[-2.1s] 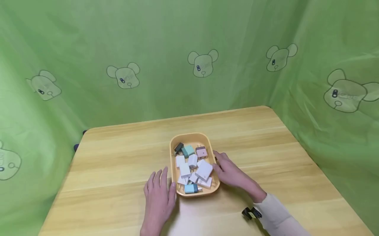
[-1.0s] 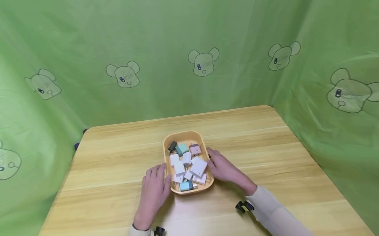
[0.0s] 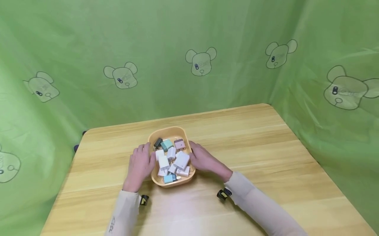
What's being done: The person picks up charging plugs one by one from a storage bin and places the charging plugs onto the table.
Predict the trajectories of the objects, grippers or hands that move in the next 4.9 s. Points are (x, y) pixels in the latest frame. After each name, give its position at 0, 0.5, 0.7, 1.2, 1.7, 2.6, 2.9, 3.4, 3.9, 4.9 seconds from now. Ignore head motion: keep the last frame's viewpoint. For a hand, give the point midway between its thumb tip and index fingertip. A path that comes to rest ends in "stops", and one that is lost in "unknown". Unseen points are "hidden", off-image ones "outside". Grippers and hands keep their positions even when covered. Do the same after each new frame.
orange plastic bin: (172, 157) (163, 154) (160, 152) (156, 150) (153, 149) stops
large white charging plug: (182, 161) (182, 161) (182, 161) (182, 161) (182, 161) (158, 150) (155, 150) (156, 152) (157, 152) (156, 147)
left hand: (162, 147) (159, 136) (157, 134) (152, 133) (146, 136) (143, 135) stops
right hand: (197, 146) (188, 143) (185, 142) (181, 140) (178, 140) (167, 146) (166, 152) (167, 155) (168, 156) (167, 148)

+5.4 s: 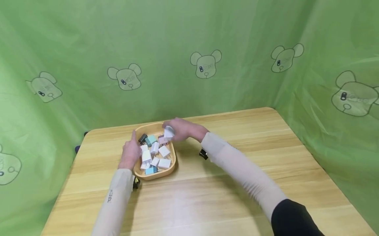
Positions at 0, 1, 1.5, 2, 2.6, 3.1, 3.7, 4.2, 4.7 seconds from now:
large white charging plug: (169, 133) (185, 127) (186, 130) stops
right hand: (178, 134) (192, 128) (196, 128) (196, 130) (196, 130) (194, 121) (173, 127) (170, 137) (170, 142)

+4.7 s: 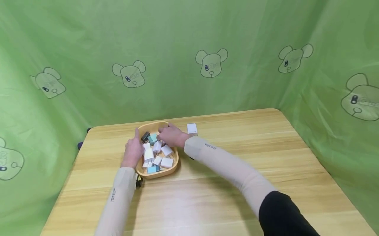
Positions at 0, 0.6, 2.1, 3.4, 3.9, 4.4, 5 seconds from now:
pink charging plug: (163, 141) (163, 141) (156, 138) (167, 130) (177, 124) (190, 123) (202, 123)
right hand: (173, 141) (174, 142) (168, 139) (178, 132) (187, 126) (199, 124) (211, 124)

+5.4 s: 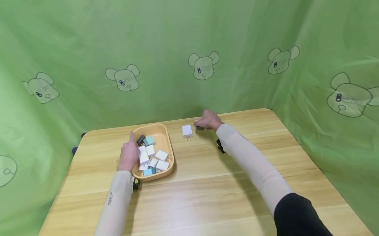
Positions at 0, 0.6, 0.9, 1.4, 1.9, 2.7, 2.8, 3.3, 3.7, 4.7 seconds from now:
right hand: (208, 126) (210, 128) (210, 129) (210, 129) (210, 119) (190, 121) (186, 122) (167, 130) (161, 141) (149, 155)

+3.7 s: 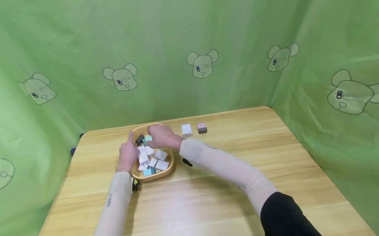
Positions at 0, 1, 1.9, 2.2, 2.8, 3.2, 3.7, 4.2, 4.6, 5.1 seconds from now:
slim white charging plug: (143, 158) (141, 157) (141, 158) (140, 158) (140, 151) (142, 149) (148, 140) (157, 134) (165, 128) (181, 120)
right hand: (160, 141) (148, 155) (150, 162) (152, 163) (153, 158) (154, 154) (160, 149) (167, 140) (176, 132) (192, 124)

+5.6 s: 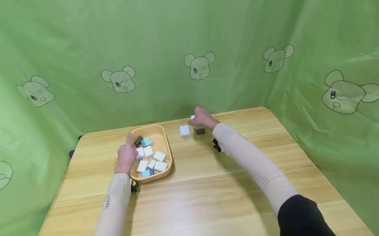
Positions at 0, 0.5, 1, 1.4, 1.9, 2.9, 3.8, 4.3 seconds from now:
slim white charging plug: (193, 118) (202, 118) (208, 120) (209, 122) (210, 124) (212, 128) stops
right hand: (202, 123) (211, 123) (217, 125) (219, 127) (221, 128) (220, 126) (195, 118) (177, 118)

